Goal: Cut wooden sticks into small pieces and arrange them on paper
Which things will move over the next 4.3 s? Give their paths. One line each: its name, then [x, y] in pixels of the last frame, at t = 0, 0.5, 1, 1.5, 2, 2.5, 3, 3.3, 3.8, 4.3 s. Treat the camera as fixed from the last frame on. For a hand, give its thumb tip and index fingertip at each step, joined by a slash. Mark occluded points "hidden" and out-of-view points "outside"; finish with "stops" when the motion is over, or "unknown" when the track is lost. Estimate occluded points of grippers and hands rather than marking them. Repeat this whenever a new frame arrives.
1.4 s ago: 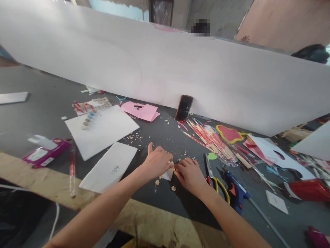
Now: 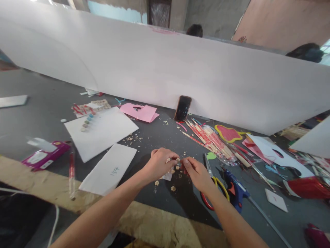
cluster of small wooden flower pieces: [176, 165] [176, 166] [166, 166] [170, 167] [169, 168] [164, 168] [167, 168] [167, 168] [163, 168] [160, 168]
left hand: [177, 159]/[180, 161] [179, 163]/[180, 168] [166, 154]/[169, 155] [171, 161]/[173, 164] [164, 165]/[167, 168] [154, 163]/[159, 164] [171, 161]/[174, 156] [170, 161]/[172, 152] [153, 159]/[156, 162] [154, 165]/[160, 164]
right hand: [185, 161]/[180, 165] [182, 162]/[183, 172] [208, 154]/[206, 161] [194, 163]/[190, 160] [175, 171]/[175, 172] [183, 167]/[182, 168] [171, 167]/[171, 165] [169, 168]/[170, 158] [177, 163]/[172, 164] [164, 174]/[160, 173]

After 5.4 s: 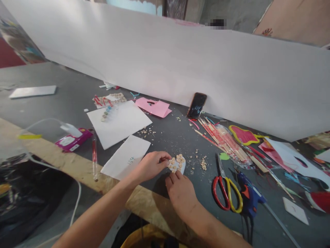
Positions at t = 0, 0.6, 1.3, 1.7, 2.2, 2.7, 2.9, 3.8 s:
left hand: [168, 161]/[172, 161] [166, 166]/[173, 163] [160, 164]/[164, 166] [164, 165]/[169, 166] [164, 164]/[170, 164] [166, 166]/[172, 167] [157, 159]/[166, 159] [161, 155]/[163, 158]
right hand: [169, 184]/[166, 184] [203, 167]/[201, 167] [175, 173]/[169, 169] [172, 181]/[167, 172] [177, 203]/[171, 189] [175, 189]/[173, 191] [184, 173]/[181, 176] [183, 150]/[182, 155]

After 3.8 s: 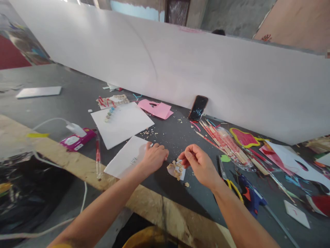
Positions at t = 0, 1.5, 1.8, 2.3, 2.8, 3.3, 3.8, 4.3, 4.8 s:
left hand: [163, 156]/[165, 159] [166, 153]/[168, 159] [174, 155]/[177, 160] [172, 150]/[175, 147] [180, 163]/[180, 162] [170, 162]/[175, 160] [162, 157]/[165, 160] [182, 155]/[182, 159] [175, 163]/[179, 164]
right hand: [186, 151]/[185, 156] [187, 157]/[187, 160] [180, 159]/[178, 154] [180, 155]/[179, 161] [184, 157]/[183, 162] [209, 148]/[204, 152] [182, 168]/[177, 168] [184, 158]/[179, 159] [192, 160]/[190, 162]

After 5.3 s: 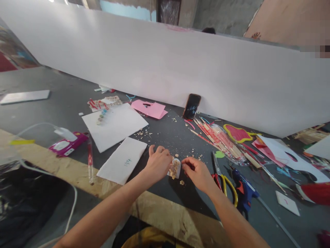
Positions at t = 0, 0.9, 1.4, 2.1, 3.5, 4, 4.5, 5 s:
left hand: [171, 162]/[170, 164] [169, 162]/[174, 158] [178, 159]/[180, 163] [169, 158]/[173, 162] [180, 161]/[180, 164] [174, 159]/[177, 160] [175, 157]/[178, 157] [175, 158]/[177, 162]
right hand: [183, 164]/[180, 165] [179, 158]/[179, 161] [200, 144]/[200, 150] [175, 164]/[176, 163] [183, 156]/[181, 160] [191, 153]/[190, 158] [185, 156]/[184, 159] [178, 156]/[178, 163]

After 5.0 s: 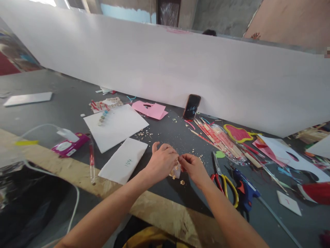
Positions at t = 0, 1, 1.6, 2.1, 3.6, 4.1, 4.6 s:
left hand: [175, 158]/[177, 162] [173, 165]/[183, 157] [176, 161]/[177, 165] [202, 166]/[207, 164] [218, 182]/[219, 184] [202, 175]/[203, 172] [187, 168]/[188, 169]
right hand: [178, 156]/[178, 163] [191, 156]/[191, 163] [243, 147]/[244, 151] [209, 165]/[205, 162] [219, 186]/[213, 189] unknown

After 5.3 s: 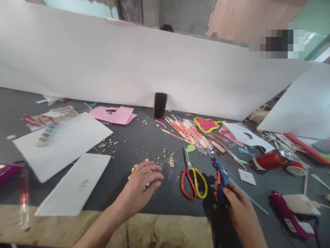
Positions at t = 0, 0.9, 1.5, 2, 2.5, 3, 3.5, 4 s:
blue hot glue gun: [221, 179] [220, 184] [220, 188] [215, 192] [211, 195] [220, 191] [232, 193] [218, 194]
left hand: [157, 180]/[163, 180] [198, 201]/[202, 209] [163, 154]/[165, 155] [184, 160]/[184, 155] [208, 192]/[205, 166] [174, 157]/[176, 146] [173, 162]/[174, 158] [177, 174]/[180, 168]

